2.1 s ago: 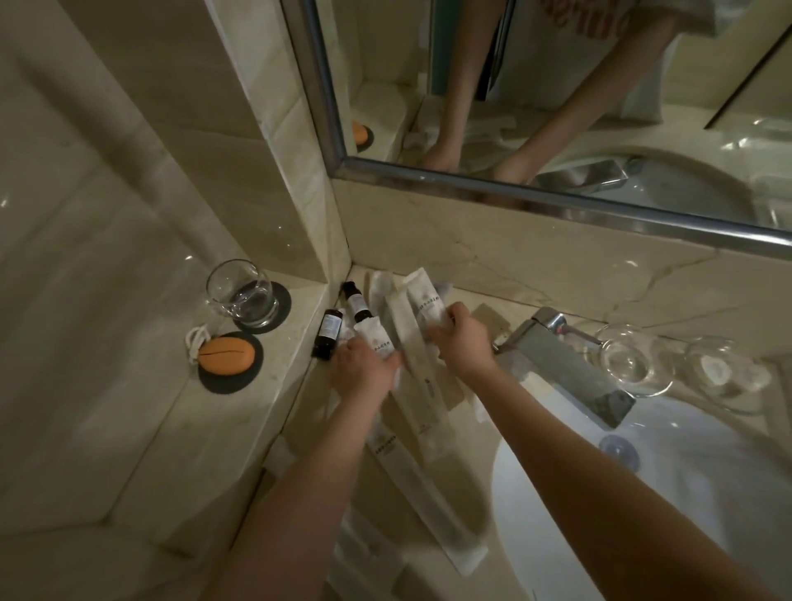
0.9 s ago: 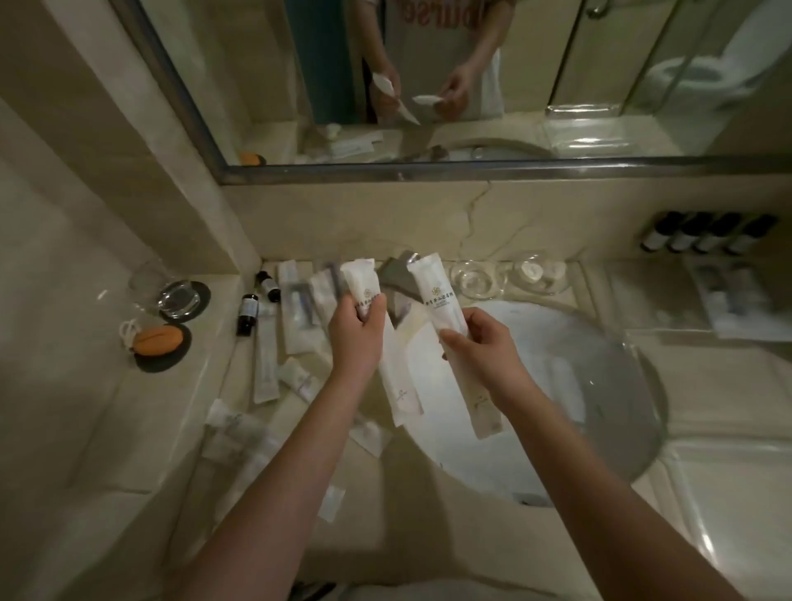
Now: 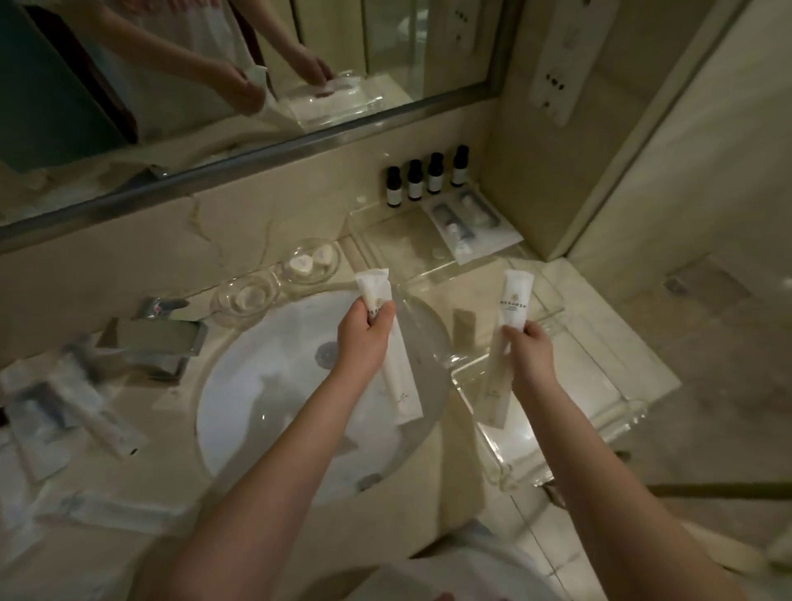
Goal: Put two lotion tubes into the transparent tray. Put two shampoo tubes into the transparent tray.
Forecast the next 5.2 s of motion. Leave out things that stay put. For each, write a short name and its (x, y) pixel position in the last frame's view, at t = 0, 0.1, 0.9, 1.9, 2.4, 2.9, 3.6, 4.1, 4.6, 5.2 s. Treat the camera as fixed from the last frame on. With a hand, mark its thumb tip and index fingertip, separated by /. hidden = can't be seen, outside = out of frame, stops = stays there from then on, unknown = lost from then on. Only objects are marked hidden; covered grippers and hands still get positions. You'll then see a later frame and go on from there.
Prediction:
long white amenity packet: (392, 348) (407, 346) (444, 338) (516, 383) (548, 379) (539, 383) stops
long white amenity packet: (505, 349) (515, 360) (517, 365) (523, 362) stops
long white amenity packet: (114, 513) (114, 513) (114, 513) (114, 513) (114, 513) (114, 513) (114, 513) (114, 513) (114, 513) (91, 510)
left hand: (389, 301)/(385, 316) (405, 301)/(400, 314) (448, 292)/(441, 305) (517, 361)/(506, 368) (508, 401)/(501, 379) (502, 411)/(504, 385) (490, 402)/(506, 374) (428, 374)/(424, 343) (221, 468)/(207, 443) outside
right hand: (504, 333)/(499, 327) (521, 343)/(520, 337) (526, 346)/(536, 349) (555, 325)/(555, 321) (585, 348)/(586, 354) (573, 369)/(594, 352) (556, 375)/(576, 347) (481, 360)/(496, 322) (278, 449)/(277, 408) (118, 539)/(126, 493)

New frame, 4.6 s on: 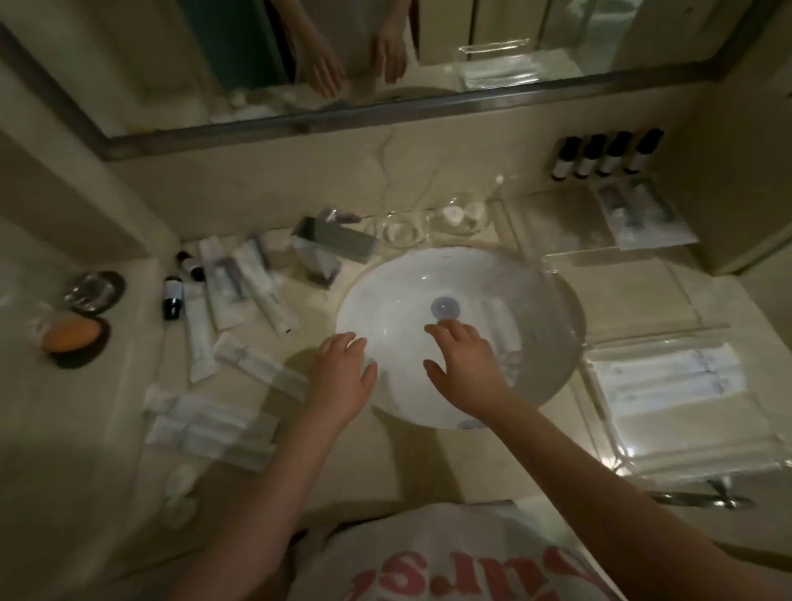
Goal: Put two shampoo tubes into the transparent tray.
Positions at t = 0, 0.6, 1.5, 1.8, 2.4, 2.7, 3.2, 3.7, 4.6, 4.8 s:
long white amenity packet: (210, 413) (190, 420) (180, 417) (174, 389) (423, 312) (560, 285) (732, 302) (675, 330) (732, 361) (781, 386)
long white amenity packet: (264, 367) (260, 362) (274, 362) (277, 337) (476, 307) (555, 319) (712, 362) (694, 409) (723, 415) (723, 415)
left hand: (373, 361)/(361, 339) (185, 409)/(161, 406) (192, 394)/(187, 405) (192, 371)/(189, 378) (437, 293)/(429, 296) (555, 276)/(549, 282) (713, 300)/(705, 305) (653, 319)/(646, 327) (682, 352)/(682, 366) (722, 378)/(726, 389)
right hand: (426, 361)/(428, 328) (280, 389)/(287, 359) (295, 379)/(303, 377) (303, 367)/(307, 361) (481, 354)/(497, 350) (556, 373)/(580, 368) (689, 372)/(696, 382) (693, 418)/(728, 428) (736, 372)/(754, 356) (777, 347)/(770, 343)

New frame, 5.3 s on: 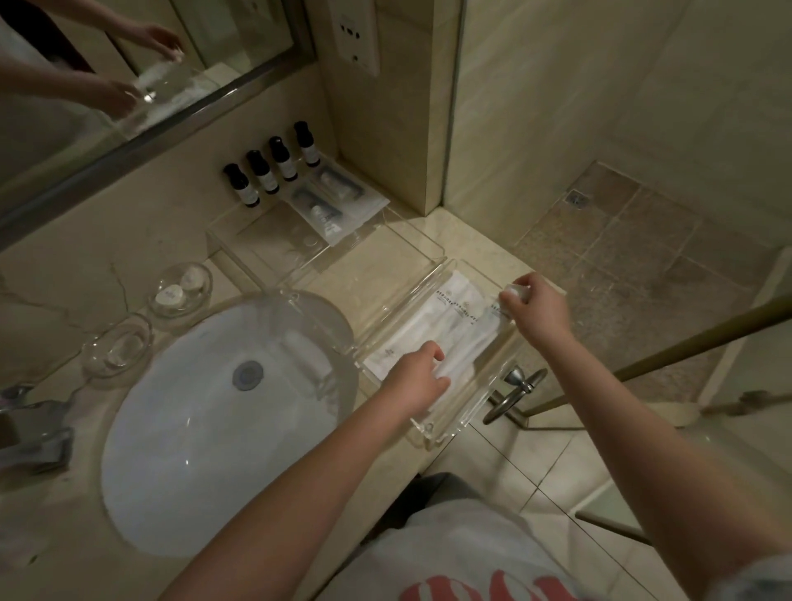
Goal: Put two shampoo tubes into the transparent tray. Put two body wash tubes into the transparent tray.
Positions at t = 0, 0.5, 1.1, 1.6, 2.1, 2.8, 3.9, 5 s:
long white amenity packet: (469, 352) (466, 377) (465, 370) stops
left hand: (445, 374)/(438, 355) (440, 392)/(440, 378) (433, 385)/(425, 356) (440, 394)/(426, 373) (436, 389)/(421, 369) (298, 403)/(284, 383) outside outside
right hand: (505, 292)/(512, 287) (488, 345)/(488, 325) (469, 339)/(474, 305) (469, 340)/(476, 298) (467, 371)/(475, 310) (350, 382)/(345, 341) outside outside

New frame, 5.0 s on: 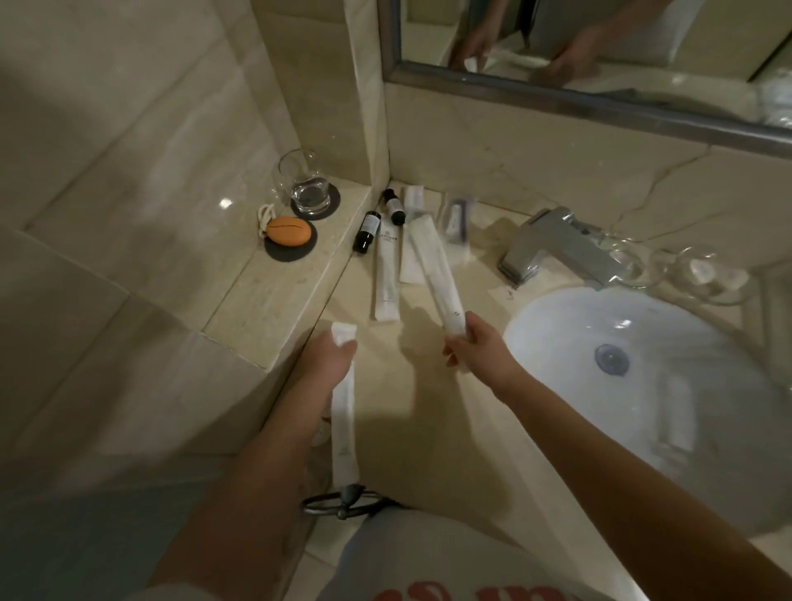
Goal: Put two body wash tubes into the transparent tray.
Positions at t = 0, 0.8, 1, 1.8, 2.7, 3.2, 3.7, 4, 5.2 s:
slim white amenity packet: (344, 406) (516, 374) (578, 379) (789, 391) (771, 391) (775, 391) outside outside outside
slim white amenity packet: (441, 285) (631, 359) (695, 380) outside outside outside outside stops
left hand: (355, 340)/(334, 333) (582, 308)/(555, 301) (645, 326)/(642, 317) outside outside outside outside outside outside
right hand: (450, 335)/(446, 328) (678, 411)/(679, 377) (719, 445)/(753, 406) outside outside outside outside outside outside

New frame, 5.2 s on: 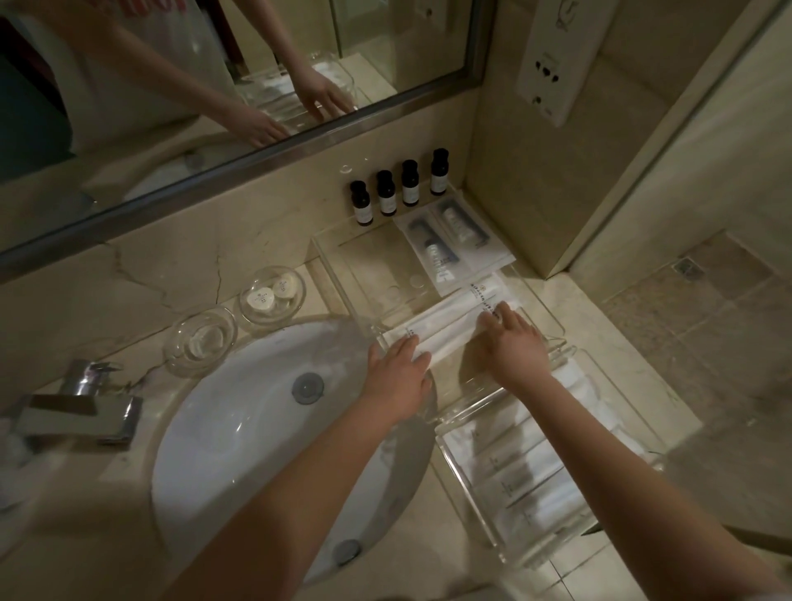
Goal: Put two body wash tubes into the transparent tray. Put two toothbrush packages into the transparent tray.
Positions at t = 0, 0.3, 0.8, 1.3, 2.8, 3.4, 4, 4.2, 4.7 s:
small toothpaste tube in sachet: outside outside outside outside outside outside (188, 378) (274, 354) (341, 293)
small toothpaste tube in sachet: (20, 436) (20, 436) (20, 436) (20, 436) outside outside (262, 382) (351, 354) (391, 264)
left hand: (427, 371)/(426, 348) (406, 368)/(403, 338) (257, 449)/(245, 410) outside outside outside (189, 382)/(187, 392) (279, 352)/(267, 364) (338, 291)/(335, 294)
right hand: (489, 343)/(483, 320) (466, 341)/(472, 306) (337, 439)/(338, 396) (120, 563)/(114, 523) outside outside (251, 362)/(247, 363) (340, 335)/(344, 324) (393, 256)/(395, 237)

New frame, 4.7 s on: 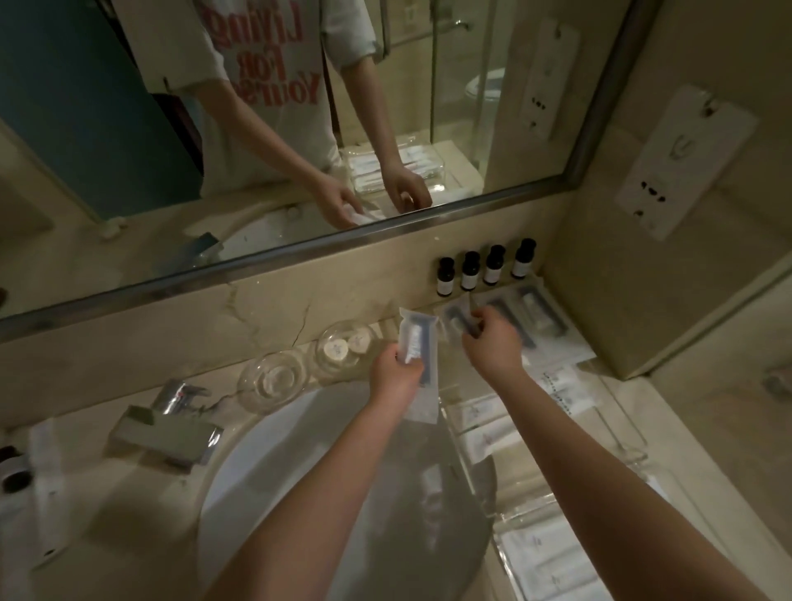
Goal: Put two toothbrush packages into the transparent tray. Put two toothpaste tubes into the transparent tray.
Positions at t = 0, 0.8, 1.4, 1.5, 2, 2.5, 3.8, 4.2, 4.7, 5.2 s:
small toothpaste tube in sachet: (418, 362) (433, 351) stops
slim white amenity packet: (19, 557) (19, 557) (19, 557) (19, 557) (19, 557) (19, 557) (19, 557) outside outside (27, 498)
slim white amenity packet: (48, 489) (48, 489) (48, 489) (48, 489) (48, 489) (48, 489) (44, 475) (66, 487) (9, 523) (143, 518)
left hand: (416, 359)/(414, 362) (448, 368)/(433, 330) (447, 366)/(434, 331) (447, 366)/(433, 329) (398, 395)/(382, 356) (245, 524)/(229, 474) (15, 578)/outside outside outside (75, 510)/(72, 519)
right hand: (471, 334)/(474, 314) (478, 359)/(474, 326) (476, 344)/(467, 309) (478, 345)/(468, 310) (454, 396)/(459, 364) (312, 511)/(315, 475) (28, 523)/(58, 483) (57, 522)/(75, 514) (40, 560)/(37, 568) (155, 595)/(172, 545)

